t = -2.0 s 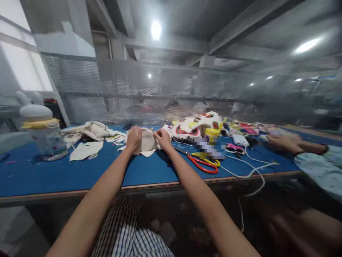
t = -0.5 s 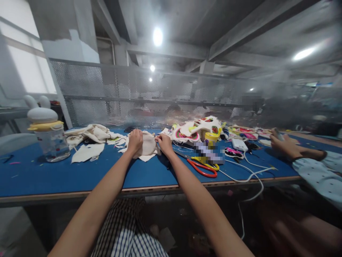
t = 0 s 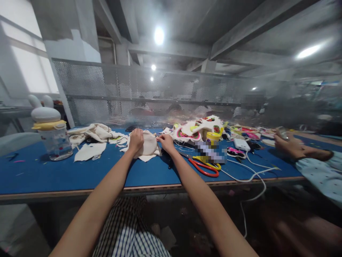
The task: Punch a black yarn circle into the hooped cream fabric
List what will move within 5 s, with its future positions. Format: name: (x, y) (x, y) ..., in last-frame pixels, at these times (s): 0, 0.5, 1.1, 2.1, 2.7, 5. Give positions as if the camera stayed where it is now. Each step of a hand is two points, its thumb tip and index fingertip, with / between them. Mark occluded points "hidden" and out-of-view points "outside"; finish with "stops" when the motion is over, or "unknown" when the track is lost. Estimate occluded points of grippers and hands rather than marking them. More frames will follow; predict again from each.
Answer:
pink and green embroidered fabric: (189, 132) (189, 132) (189, 132) (189, 132) (189, 132) (175, 122)
left hand: (141, 132)/(143, 134) (141, 130)/(141, 132) (157, 144)/(150, 131) (156, 145)/(151, 130) (157, 144)/(152, 130) (155, 141)/(148, 130)
right hand: (157, 138)/(158, 142) (154, 139)/(156, 140) (158, 135)/(157, 140) (157, 136)/(157, 139) (158, 133)/(160, 139) (188, 99)/(189, 101)

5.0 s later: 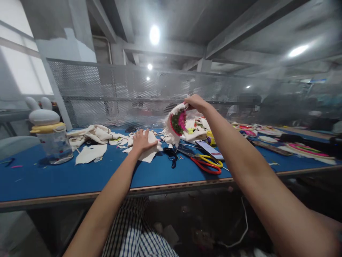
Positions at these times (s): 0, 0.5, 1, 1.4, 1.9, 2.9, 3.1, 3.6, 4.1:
pink and green embroidered fabric: (177, 121) (188, 129) (230, 100) (264, 118) (264, 118) (264, 118) (264, 118) (264, 118) hidden
right hand: (188, 98)/(189, 100) (199, 110)/(196, 114) (215, 103)/(209, 104) (158, 126)/(157, 127) (156, 132)/(157, 136) (158, 133)/(159, 137) stops

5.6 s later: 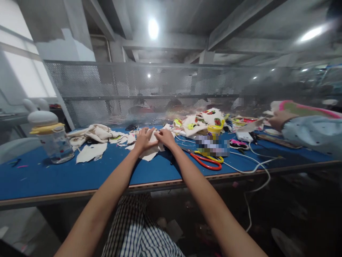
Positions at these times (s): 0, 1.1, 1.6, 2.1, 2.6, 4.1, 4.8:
hooped cream fabric: (151, 142) (151, 139) (151, 140) (149, 141) (149, 142) (113, 148) (113, 148)
left hand: (157, 140)/(154, 128) (156, 139)/(151, 124) (156, 139)/(150, 124) (154, 142)/(149, 128) (154, 143)/(150, 129) (155, 147)/(156, 147) (140, 140)/(141, 141)
right hand: (156, 132)/(157, 137) (156, 131)/(158, 135) (156, 127)/(159, 135) (153, 134)/(155, 138) (155, 134)/(155, 137) (166, 135)/(167, 133) (164, 140)/(163, 140)

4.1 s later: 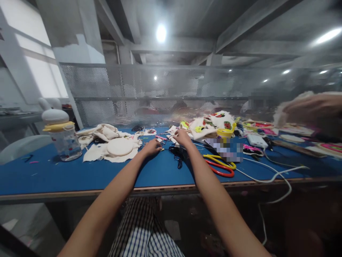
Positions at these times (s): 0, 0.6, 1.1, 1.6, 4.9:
black yarn: (178, 155) (178, 155) (146, 147) (161, 147) (153, 147)
pink punch needle: hidden hidden (161, 139) (166, 118) hidden
left hand: (161, 149)/(162, 149) (147, 141)/(147, 143) (128, 123)/(131, 126) unknown
right hand: (173, 137)/(174, 135) (171, 143)/(169, 142) (164, 137)/(164, 137) (171, 125)/(169, 122) unknown

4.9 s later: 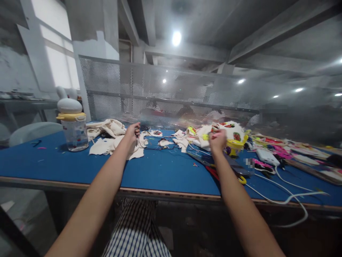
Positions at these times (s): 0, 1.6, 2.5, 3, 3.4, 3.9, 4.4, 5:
black yarn: (171, 148) (206, 143) (181, 144) (175, 132) (175, 134) (146, 141) (161, 144) (140, 136)
pink punch needle: hidden (215, 134) (187, 138) (203, 135) (210, 136) (202, 133) (190, 137) (214, 131)
left hand: (140, 125)/(139, 124) (152, 130)/(150, 131) (186, 147)/(181, 149) (146, 121)/(144, 122) (121, 121)/(117, 123) (152, 118)/(150, 121) (171, 135)/(170, 136) (130, 115)/(130, 115)

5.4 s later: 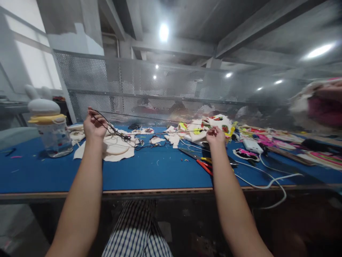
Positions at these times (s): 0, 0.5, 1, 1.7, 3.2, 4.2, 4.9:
black yarn: (122, 134) (124, 129) (153, 144) (152, 143) (153, 127) (168, 153) (165, 151)
pink punch needle: (215, 131) (197, 122) (183, 132) (184, 132) (206, 127) (178, 136) (184, 138)
left hand: (90, 110)/(90, 107) (129, 98)/(133, 92) (174, 136)/(175, 133) (170, 134)/(166, 140) (97, 118)/(102, 115) (176, 147)/(175, 140) (168, 144)/(166, 148)
right hand: (212, 125)/(215, 126) (189, 121)/(196, 120) (172, 136)/(177, 131) (172, 133)/(179, 131) (201, 119)/(207, 126) (169, 142)/(171, 137) (180, 146)/(182, 139)

